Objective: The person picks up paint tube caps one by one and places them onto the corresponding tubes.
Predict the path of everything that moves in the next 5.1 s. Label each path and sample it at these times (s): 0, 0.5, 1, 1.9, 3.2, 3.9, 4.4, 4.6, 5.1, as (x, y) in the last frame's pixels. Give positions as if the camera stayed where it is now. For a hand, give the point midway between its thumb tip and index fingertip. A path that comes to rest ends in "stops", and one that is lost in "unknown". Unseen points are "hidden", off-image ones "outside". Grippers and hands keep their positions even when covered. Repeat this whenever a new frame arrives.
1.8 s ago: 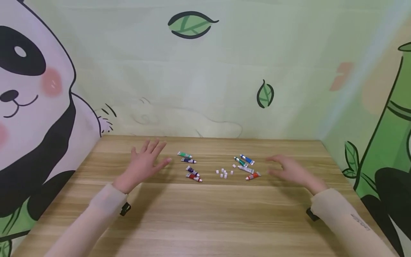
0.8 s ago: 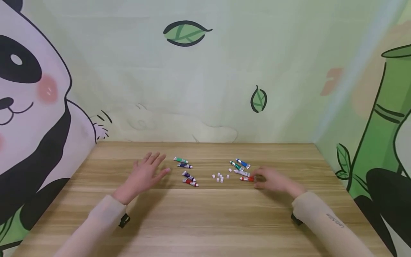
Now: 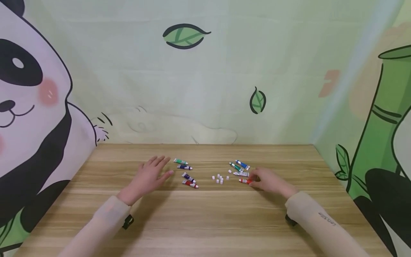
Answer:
orange paint tube: (247, 181) (251, 184) (255, 185) (257, 185) (255, 186) (255, 187) (256, 185) (258, 179) (263, 155)
small white cap: (213, 178) (213, 178) (213, 178) (213, 178) (214, 177) hidden hidden hidden (192, 137)
left hand: (172, 162) (182, 160) (194, 160) (212, 173) (213, 175) (209, 174) (205, 169) (201, 160) (191, 136)
right hand: (244, 179) (248, 181) (252, 182) (255, 182) (252, 183) (253, 183) (253, 182) (254, 178) (258, 156)

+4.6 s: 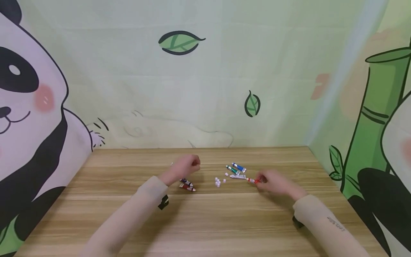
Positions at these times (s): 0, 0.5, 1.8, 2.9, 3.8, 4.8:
orange paint tube: (254, 181) (258, 157) (239, 138) (224, 146) (221, 149) (222, 150)
small white cap: hidden (189, 140) (198, 134) (211, 146) (208, 148) (209, 150)
left hand: (198, 163) (188, 139) (196, 135) (207, 146) (207, 149) (207, 149)
right hand: (251, 180) (254, 158) (239, 142) (225, 148) (222, 150) (223, 150)

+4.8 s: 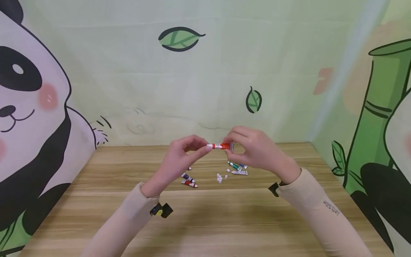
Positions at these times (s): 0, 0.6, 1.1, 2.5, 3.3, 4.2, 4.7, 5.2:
orange paint tube: (222, 146) (220, 148) (216, 143) (216, 149) (216, 149) (218, 150) (221, 160) (220, 177)
small white cap: (209, 146) (210, 147) (203, 142) (203, 147) (204, 149) (206, 149) (211, 161) (211, 178)
left hand: (208, 146) (209, 147) (203, 143) (204, 148) (204, 149) (206, 149) (209, 159) (209, 174)
right hand: (223, 147) (223, 150) (223, 149) (222, 151) (222, 151) (223, 151) (226, 157) (224, 174)

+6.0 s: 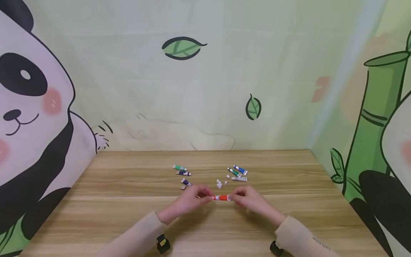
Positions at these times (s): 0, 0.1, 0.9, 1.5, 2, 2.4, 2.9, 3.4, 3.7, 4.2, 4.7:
small white cap: (213, 198) (212, 199) (211, 205) stops
left hand: (211, 192) (210, 194) (209, 198) (209, 198) (209, 198) (206, 197) (206, 195) (205, 194) (204, 195) (201, 196) (204, 191)
right hand: (226, 193) (225, 193) (224, 199) (224, 200) (224, 200) (226, 199) (235, 194) (236, 180) (234, 177) (236, 177) (241, 181)

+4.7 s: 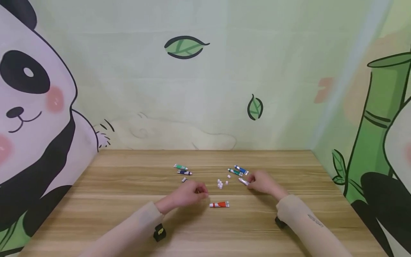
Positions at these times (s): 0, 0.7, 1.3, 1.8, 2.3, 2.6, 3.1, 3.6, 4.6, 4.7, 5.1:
white paint tube: (245, 182) (253, 187) (257, 187) (256, 187) (253, 188) (252, 188) (252, 188) (259, 177) (271, 148) (271, 146) (267, 146)
small white cap: (229, 176) (229, 176) (229, 176) (229, 176) (229, 176) hidden hidden hidden (186, 126) (184, 124) (180, 128)
left hand: (205, 190) (210, 173) (221, 171) (225, 171) (227, 172) (227, 173) (227, 171) (218, 155) (186, 126) (183, 125) (181, 128)
right hand: (242, 181) (251, 185) (253, 186) (253, 185) (251, 187) (250, 187) (251, 187) (256, 178) (266, 151) stops

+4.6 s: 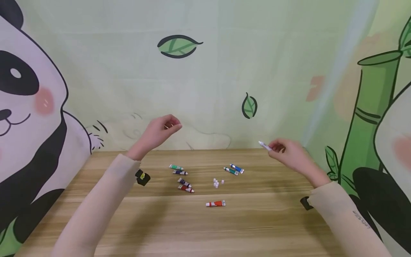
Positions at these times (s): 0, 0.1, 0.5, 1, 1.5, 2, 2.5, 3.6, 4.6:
white paint tube: (266, 146) (266, 145) (262, 144) (254, 145) (245, 148) (236, 151) (226, 155) (217, 158) (215, 160)
small white cap: (181, 126) (178, 124) (175, 128) (180, 136) (181, 140) (187, 146) (194, 150) (206, 157) (205, 160)
left hand: (181, 126) (178, 125) (175, 128) (179, 136) (181, 140) (187, 145) (193, 149) (204, 156) (203, 158)
right hand: (261, 149) (261, 148) (258, 147) (252, 148) (244, 150) (236, 153) (228, 156) (218, 158) (215, 159)

